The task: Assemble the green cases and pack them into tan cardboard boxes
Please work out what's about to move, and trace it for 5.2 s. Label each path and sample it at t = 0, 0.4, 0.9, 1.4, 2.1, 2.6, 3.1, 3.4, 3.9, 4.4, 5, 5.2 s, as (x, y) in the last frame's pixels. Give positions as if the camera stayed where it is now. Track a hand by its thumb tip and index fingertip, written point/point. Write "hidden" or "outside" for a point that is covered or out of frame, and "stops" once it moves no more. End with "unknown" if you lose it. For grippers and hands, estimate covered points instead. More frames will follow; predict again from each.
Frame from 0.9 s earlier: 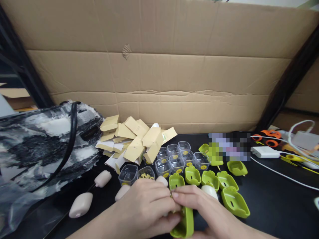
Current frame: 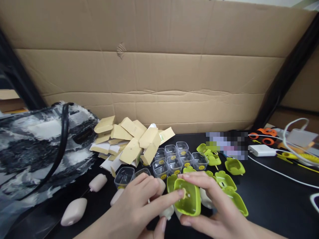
green plastic case: (187, 197) (188, 199) (188, 207) (207, 141) (192, 144) stops
green plastic case: (171, 183) (171, 183) (171, 183) (171, 183) (171, 183) (171, 183) (177, 177) (182, 175) (184, 169) (185, 175) (178, 179) (176, 186)
small yellow loop pin: hidden hidden hidden hidden hidden hidden hidden hidden (142, 159) (154, 169) (163, 181) (169, 187)
left hand: (158, 207)/(184, 194) (170, 215)/(186, 200) (169, 225)/(187, 208) (155, 193)/(161, 162) (144, 170)/(148, 173) (142, 176)/(143, 178) (147, 180)/(148, 188) (146, 179)/(150, 187) (144, 159)/(139, 159) (156, 172)/(158, 164) (159, 184)/(167, 180) (164, 189)/(173, 188)
right hand: (184, 219)/(185, 182) (182, 223)/(183, 183) (179, 231)/(178, 190) (201, 149)/(202, 133) (188, 143)/(186, 138) (177, 176)/(181, 176) (182, 168)/(183, 172) (184, 165)/(189, 165) (184, 158)/(178, 157) (180, 168)/(171, 162) (172, 196)/(171, 165) (171, 199)/(170, 172)

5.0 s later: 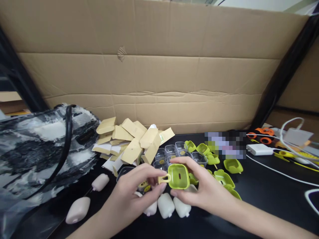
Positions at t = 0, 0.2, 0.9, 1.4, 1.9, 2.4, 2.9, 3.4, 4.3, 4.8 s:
green plastic case: (178, 177) (177, 184) (175, 195) (175, 198) (178, 187) (179, 188) (178, 198) (179, 198) (193, 138) (195, 141)
small yellow loop pin: (164, 179) (170, 184) (169, 192) (169, 196) (176, 186) (178, 187) hidden hidden hidden hidden
left hand: (161, 182)/(168, 177) (165, 187)/(174, 185) (168, 190)/(175, 195) (173, 192)/(174, 198) (166, 199)/(174, 186) (160, 197)/(177, 189) (172, 221)/(180, 197) (170, 213)/(181, 200) (140, 163)/(148, 163) (143, 172)/(145, 174)
right hand: (173, 193)/(172, 164) (172, 197)/(171, 170) (173, 211)/(167, 184) (170, 213)/(166, 186) (170, 205)/(171, 177) (172, 204)/(174, 177) (170, 216)/(173, 187) (171, 220)/(173, 190) (189, 137)/(187, 135) (203, 161)/(206, 165)

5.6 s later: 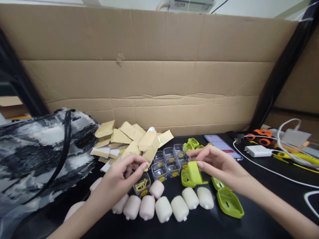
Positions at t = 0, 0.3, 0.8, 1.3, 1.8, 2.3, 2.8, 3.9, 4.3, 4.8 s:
green plastic case: (195, 173) (199, 177) (186, 171) (169, 191) (169, 200) (169, 204) (172, 199) (173, 209) (172, 210) (175, 209)
small yellow loop pin: (146, 168) (155, 174) (160, 182) (163, 192) (165, 201) (168, 200) (171, 199) hidden hidden hidden
left hand: (144, 165)/(147, 166) (156, 172)/(157, 177) (160, 187)/(163, 180) (158, 195)/(167, 188) (160, 205)/(162, 203) (162, 204)/(171, 220) (159, 204)/(170, 195) (161, 224)/(178, 213) (163, 224)/(177, 214) (163, 227)/(181, 215)
right hand: (198, 159)/(200, 162) (189, 161)/(189, 166) (183, 187)/(180, 162) (168, 207)/(163, 178) (168, 217)/(161, 185) (165, 222)/(159, 191) (167, 219)/(165, 182) (167, 232)/(169, 194) (167, 232)/(169, 194) (168, 236)/(171, 195)

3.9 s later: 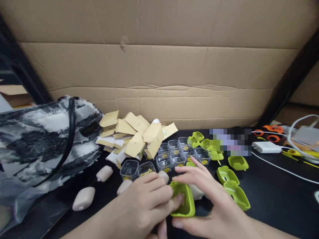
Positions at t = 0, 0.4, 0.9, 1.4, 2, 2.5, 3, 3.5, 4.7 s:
green plastic case: (182, 199) (182, 201) (186, 201) (190, 125) (184, 132) stops
green plastic case: (191, 165) (191, 165) (191, 165) (191, 165) (191, 165) (194, 170) (194, 163) (194, 173) (183, 181)
small yellow loop pin: hidden hidden hidden hidden hidden (148, 173) (154, 160) (161, 167) (167, 180)
left hand: (167, 212)/(185, 203) (169, 212)/(184, 203) (170, 215)/(189, 205) (149, 163)/(160, 156) (147, 168)/(150, 170) (145, 170)/(146, 177) (156, 158)/(154, 161) (165, 173)/(165, 164) (165, 185)/(168, 180)
right hand: (172, 219)/(176, 185) (172, 220)/(176, 185) (175, 224)/(179, 185) (186, 129)/(186, 120) (181, 128)/(181, 123) (198, 175)/(197, 179) (195, 169)/(196, 159) (191, 188)/(188, 161) (183, 203)/(178, 169)

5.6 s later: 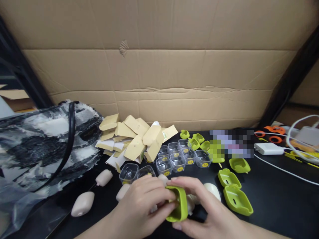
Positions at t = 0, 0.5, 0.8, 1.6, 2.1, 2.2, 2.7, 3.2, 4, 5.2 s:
green plastic case: (176, 203) (184, 191) (183, 189) (183, 198) (204, 161) (205, 166) (201, 171) stops
green plastic case: (238, 200) (238, 200) (238, 200) (238, 200) (238, 200) (238, 200) (238, 200) (234, 200) (212, 154) (190, 189)
small yellow loop pin: hidden hidden hidden hidden hidden hidden hidden (148, 177) (152, 164) (169, 185)
left hand: (172, 198)/(175, 207) (166, 195)/(183, 189) (164, 196)/(183, 192) (170, 232)/(189, 205) (151, 169)/(159, 171) (146, 168)/(154, 170) (146, 175)/(149, 179) (144, 176)/(147, 182) (152, 158)/(148, 158) (165, 189)/(172, 188)
right hand: (176, 224)/(171, 184) (182, 215)/(185, 172) (181, 209)/(179, 173) (179, 220)/(175, 181) (204, 168)/(198, 155) (205, 171)/(198, 157) (217, 179)/(215, 179) (249, 204)/(244, 211) (208, 162)/(210, 154) (191, 208)/(182, 170)

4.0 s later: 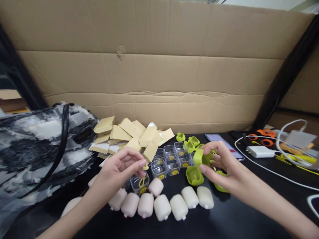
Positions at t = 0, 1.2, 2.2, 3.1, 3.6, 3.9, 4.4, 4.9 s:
green plastic case: (203, 158) (182, 193) (173, 208) (175, 198) (175, 208) (177, 210) (177, 209) (210, 145)
small yellow loop pin: (146, 167) (162, 189) (167, 204) (173, 196) (175, 202) hidden hidden hidden
left hand: (146, 162)/(143, 161) (158, 193)/(165, 192) (169, 203)/(174, 208) (147, 207)/(171, 200) (157, 214)/(174, 207) (166, 226)/(178, 207) (164, 218)/(178, 211) (134, 174)/(148, 163)
right hand: (201, 166)/(203, 157) (184, 213)/(175, 174) (171, 227)/(169, 189) (174, 221)/(174, 180) (174, 227)/(173, 187) (175, 232)/(175, 189) (173, 234)/(175, 190) (205, 150)/(213, 137)

